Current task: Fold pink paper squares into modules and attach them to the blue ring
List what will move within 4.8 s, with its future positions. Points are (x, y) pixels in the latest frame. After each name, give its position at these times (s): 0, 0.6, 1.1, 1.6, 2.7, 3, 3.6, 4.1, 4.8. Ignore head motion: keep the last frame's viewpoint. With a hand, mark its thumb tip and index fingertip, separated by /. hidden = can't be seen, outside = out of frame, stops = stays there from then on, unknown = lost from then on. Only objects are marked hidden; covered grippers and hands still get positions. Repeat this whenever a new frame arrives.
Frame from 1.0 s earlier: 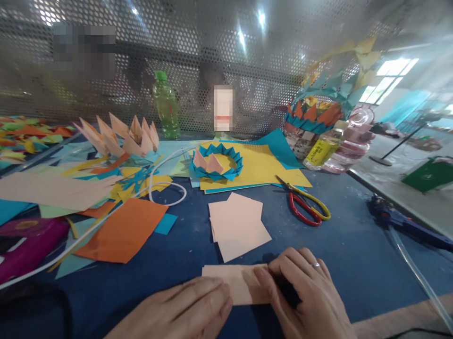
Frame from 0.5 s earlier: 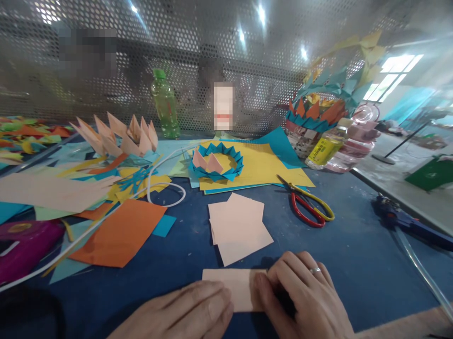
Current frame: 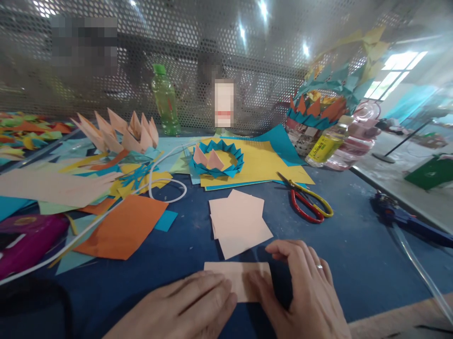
pink paper being folded into a module: (237, 282) (237, 282) (237, 284) (239, 288) (240, 314) (242, 307) (237, 298) (232, 288) (229, 282)
left hand: (210, 325)/(235, 305) (185, 329)/(210, 315) (197, 330)/(213, 313) outside/(210, 320) outside outside outside/(232, 307) outside outside/(221, 331)
right hand: (262, 266)/(266, 258) (277, 282)/(277, 249) (231, 324)/(205, 312) (308, 321)/(278, 307) (268, 291)/(251, 306) (262, 303)/(241, 306) (265, 280)/(243, 277) (244, 315)/(245, 317) (247, 287)/(255, 306)

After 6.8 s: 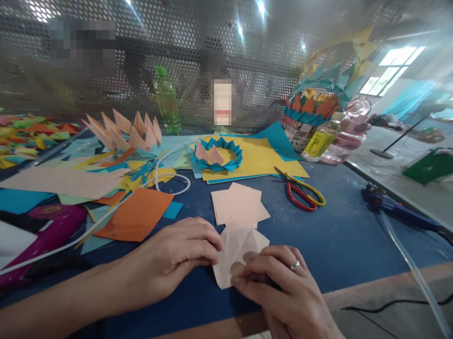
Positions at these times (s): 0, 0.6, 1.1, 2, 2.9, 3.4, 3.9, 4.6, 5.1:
pink paper being folded into a module: (238, 254) (234, 259) (234, 259) (235, 258) (230, 256) (229, 255) (228, 257) (226, 271) (231, 272)
left hand: (209, 253)/(222, 270) (224, 268)/(227, 281) (220, 262)/(217, 278) (225, 270)/(225, 290) (227, 307)/(229, 286) (222, 332)/(220, 286) (228, 331)/(215, 282) (227, 321)/(215, 276) (196, 308)/(217, 276)
right hand: (254, 273)/(235, 282) (240, 285)/(230, 298) (240, 287)/(232, 300) (244, 295)/(227, 291) (234, 286)/(233, 302) (235, 287)/(229, 304) (235, 292)/(226, 300) (234, 238)/(230, 213) (263, 263)/(233, 255)

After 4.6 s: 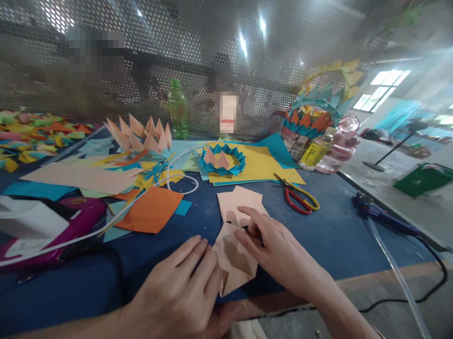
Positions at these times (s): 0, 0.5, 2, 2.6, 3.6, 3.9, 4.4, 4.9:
pink paper being folded into a module: (234, 259) (239, 259) (232, 248) (236, 248) (232, 244) (231, 249) stops
left hand: (237, 295)/(224, 263) (212, 284)/(227, 263) (228, 257)/(228, 273) (225, 251)/(224, 270) (230, 271)/(240, 271) (219, 287)/(229, 283) (216, 294)/(221, 294) (221, 282)/(221, 293)
right hand: (240, 233)/(237, 211) (266, 253)/(242, 244) (243, 266)/(248, 274) (262, 269)/(250, 267) (250, 263)/(245, 273) (252, 263)/(246, 274) (279, 245)/(254, 231) (259, 229)/(242, 222)

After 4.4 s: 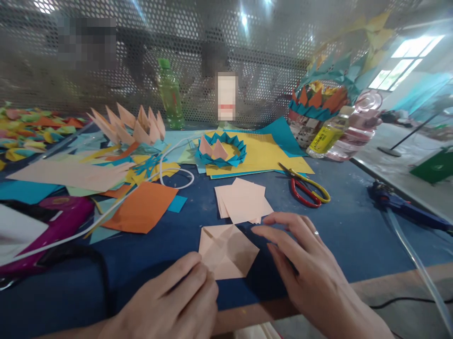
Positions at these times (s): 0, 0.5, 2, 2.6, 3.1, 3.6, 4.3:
pink paper being folded into a module: (226, 251) (226, 253) (235, 253) (236, 250) (239, 251) (240, 252) (239, 256)
left hand: (208, 306)/(216, 301) (213, 295)/(215, 301) (217, 304)/(238, 295) (223, 302)/(239, 291) (223, 293)/(239, 289) (226, 309)/(239, 299) (230, 312)/(233, 307)
right hand: (282, 245)/(254, 231) (259, 229)/(240, 220) (244, 264)/(253, 280) (247, 262)/(258, 276) (248, 266)/(256, 270) (263, 260)/(257, 251) (267, 258)/(255, 252)

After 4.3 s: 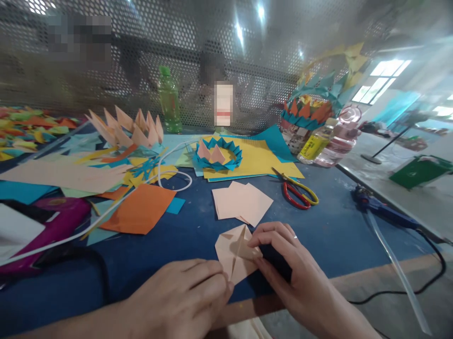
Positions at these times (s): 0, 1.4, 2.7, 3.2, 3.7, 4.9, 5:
left hand: (230, 301)/(232, 300) (222, 299)/(234, 301) (221, 314)/(229, 308) (213, 307)/(232, 298) (226, 295)/(234, 281) (219, 293)/(235, 292) (222, 297)/(235, 296)
right hand: (262, 255)/(252, 250) (239, 278)/(235, 275) (245, 273)/(246, 281) (247, 262)/(249, 274) (245, 263)/(252, 272) (264, 246)/(263, 245) (265, 247)/(264, 246)

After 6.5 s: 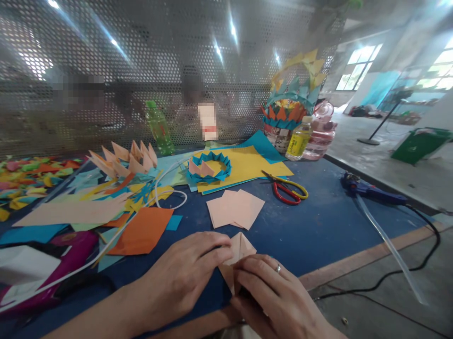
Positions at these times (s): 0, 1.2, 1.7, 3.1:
pink paper being folded into a module: (236, 261) (215, 259) (215, 265) (216, 266)
left hand: (210, 262)/(235, 255) (215, 286)/(236, 277) (216, 282)/(229, 290) (211, 262)/(207, 282)
right hand: (238, 291)/(231, 283) (241, 283)/(230, 276) (232, 282)/(225, 284) (234, 262)/(237, 272)

